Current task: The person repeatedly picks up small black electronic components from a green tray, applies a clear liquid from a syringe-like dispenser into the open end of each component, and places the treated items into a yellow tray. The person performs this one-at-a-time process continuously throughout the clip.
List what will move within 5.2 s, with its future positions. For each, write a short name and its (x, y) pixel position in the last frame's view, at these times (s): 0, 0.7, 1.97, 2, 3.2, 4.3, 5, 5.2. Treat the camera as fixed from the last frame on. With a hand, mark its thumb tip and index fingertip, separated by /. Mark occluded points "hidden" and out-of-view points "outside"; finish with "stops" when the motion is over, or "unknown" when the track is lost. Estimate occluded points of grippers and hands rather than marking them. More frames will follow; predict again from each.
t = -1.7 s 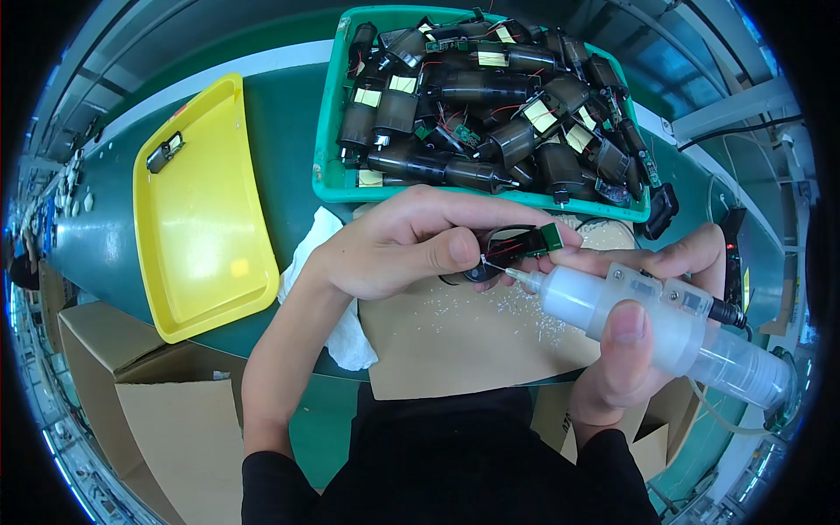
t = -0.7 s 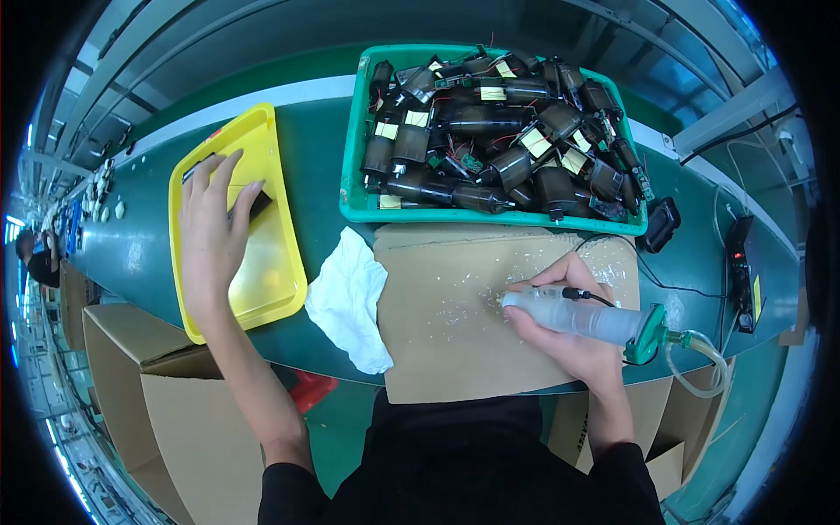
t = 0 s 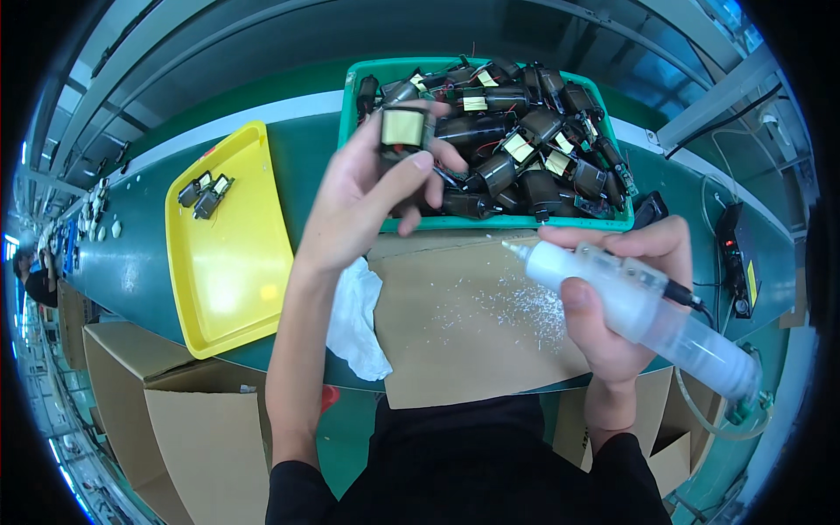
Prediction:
syringe glue dispenser: (637, 312) (605, 309) (593, 324) (593, 324) (602, 335) (570, 307) (634, 322) (615, 329)
black electronic component: (406, 138) (458, 248) (472, 255) (472, 255) (469, 259) (203, 230) stops
black electronic component: (368, 164) (368, 164) (368, 164) (368, 164) (368, 164) (368, 164) (479, 237) (474, 255)
left hand: (419, 141)/(439, 117) (425, 238)/(510, 213) (440, 277)/(500, 230) (440, 277)/(499, 231) (442, 288)/(506, 240) (341, 162)/(336, 138) (462, 215)/(520, 203) (462, 255)/(515, 220)
right hand: (561, 287)/(613, 244) (561, 287)/(611, 249) (527, 321)/(599, 264) (527, 321)/(599, 264) (521, 319)/(561, 271) (503, 306)/(533, 277) (579, 295)/(635, 250) (557, 306)/(615, 260)

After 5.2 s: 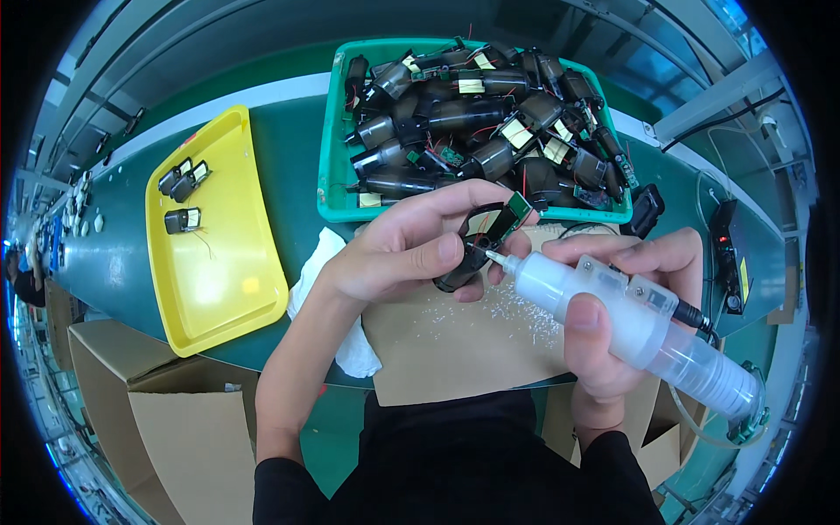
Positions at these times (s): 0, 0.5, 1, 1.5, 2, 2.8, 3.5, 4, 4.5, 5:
syringe glue dispenser: (633, 331) (625, 339) (618, 345) (616, 345) (617, 350) (620, 350) (573, 306) (610, 311) (655, 346) (631, 354)
black electronic component: (478, 245) (485, 245) (478, 250) (476, 252) (473, 258) (467, 263) (226, 188) (212, 185) stops
black electronic component: (400, 182) (400, 182) (400, 182) (400, 182) (400, 182) (400, 182) (400, 182) (402, 183) (478, 210) (489, 257)
left hand: (468, 245)/(518, 208) (466, 274)/(504, 216) (460, 286)/(498, 217) (457, 292)/(496, 214) (457, 306)/(494, 220) (452, 307)/(491, 221) (247, 184)/(242, 143) (411, 189)/(414, 164) (438, 196)/(500, 173) (471, 281)/(509, 235)
right hand: (577, 305)/(630, 255) (557, 325)/(624, 267) (551, 336)/(625, 276) (551, 335)/(624, 277) (554, 343)/(623, 282) (559, 351)/(626, 283) (509, 300)/(535, 275) (542, 289)/(569, 269) (598, 333)/(654, 275) (578, 348)/(636, 283)

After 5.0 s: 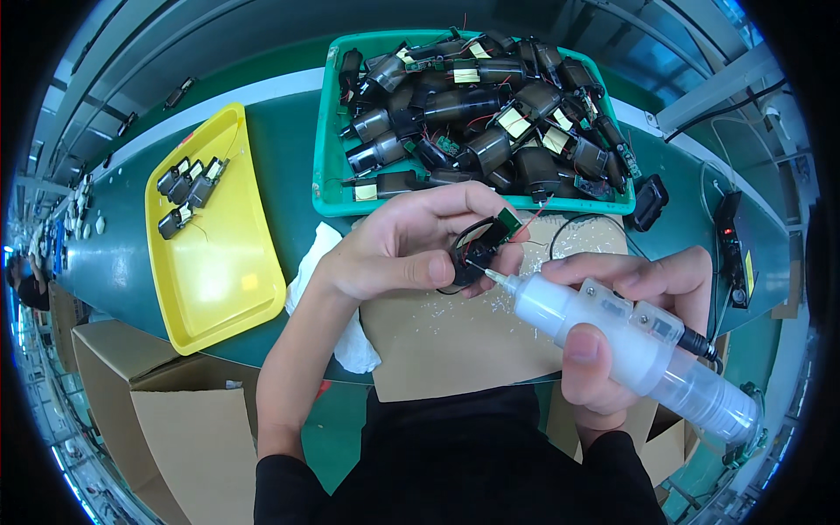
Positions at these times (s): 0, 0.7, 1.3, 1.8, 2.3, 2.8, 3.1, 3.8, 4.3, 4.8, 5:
syringe glue dispenser: (634, 352) (631, 348) (629, 340) (625, 346) (626, 354) (626, 351) (625, 353) (575, 312) (607, 307) (614, 307) (622, 309)
black electronic component: (483, 249) (488, 254) (485, 257) (482, 262) (482, 271) (479, 276) (477, 277) (219, 177) (211, 207) stops
black electronic component: (455, 179) (455, 179) (455, 179) (455, 179) (455, 179) (455, 179) (455, 179) (455, 179) (455, 184) (305, 116) (372, 145)
left hand: (463, 274)/(506, 226) (467, 283)/(510, 231) (454, 285)/(508, 240) (454, 288)/(505, 239) (448, 296)/(504, 250) (445, 305)/(506, 257) (442, 306)/(504, 257) (244, 185)/(243, 143) (459, 197)/(468, 154) (305, 90)/(317, 62) (353, 107)/(396, 85)
right hand: (576, 346)/(639, 276) (567, 334)/(631, 274) (572, 334)/(626, 271) (567, 342)/(629, 277) (567, 351)/(626, 280) (565, 357)/(626, 284) (566, 357)/(627, 287) (508, 307)/(533, 279) (536, 290)/(563, 266) (545, 287)/(575, 263) (552, 286)/(583, 260)

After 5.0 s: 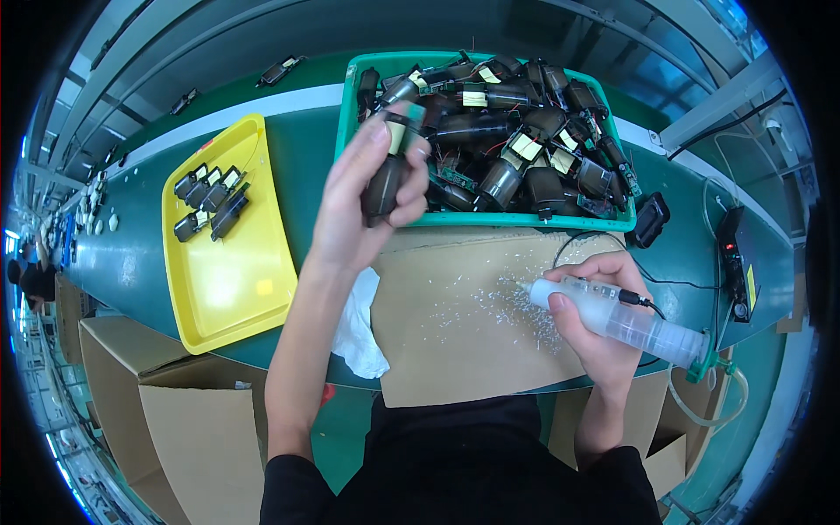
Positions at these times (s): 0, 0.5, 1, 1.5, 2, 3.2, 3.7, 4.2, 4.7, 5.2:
syringe glue dispenser: (619, 320) (624, 353) (615, 360) (608, 370) (604, 398) (600, 407) (598, 406) (599, 399) (594, 330) (582, 333)
black electronic component: (390, 164) (488, 264) (495, 273) (483, 280) (486, 289) (475, 301) (474, 304) (478, 304) (245, 201) (207, 291)
black electronic component: (278, 71) (278, 71) (278, 71) (278, 71) (278, 71) (278, 71) hidden hidden hidden (413, 48)
left hand: (372, 128)/(412, 107) (462, 259)/(518, 234) (471, 290)/(516, 246) (472, 311)/(516, 249) (472, 338)/(511, 263) (452, 356)/(509, 279) (454, 355)/(508, 287) (459, 356)/(513, 288) (268, 216)/(268, 166) (413, 43)/(408, 28)
right hand: (553, 298)/(583, 274) (584, 376)/(638, 295) (565, 365)/(630, 300) (549, 365)/(623, 310) (527, 389)/(616, 338) (539, 400)/(615, 348) (536, 411)/(613, 351) (536, 407)/(619, 348) (542, 313)/(565, 290) (534, 315)/(548, 299)

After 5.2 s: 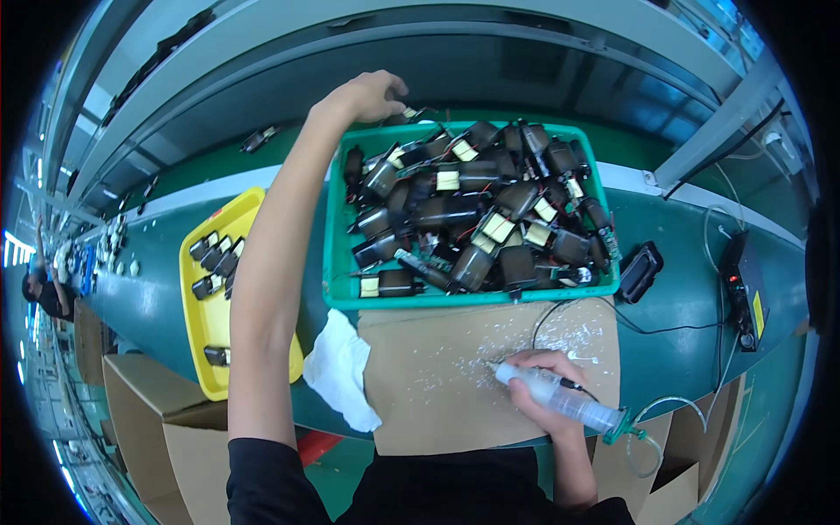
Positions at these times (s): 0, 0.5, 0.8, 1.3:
syringe glue dispenser: (558, 396) (558, 402) (611, 413) (578, 431)
black electronic component: (400, 114) (355, 103) (448, 306) (444, 364)
left hand: (399, 109)/(395, 92) (379, 105)/(387, 81) (428, 277)/(492, 260) (428, 377)/(490, 325)
right hand: (511, 380)/(526, 365) (510, 387)/(531, 370) (566, 412)/(603, 359) (516, 423)/(579, 373)

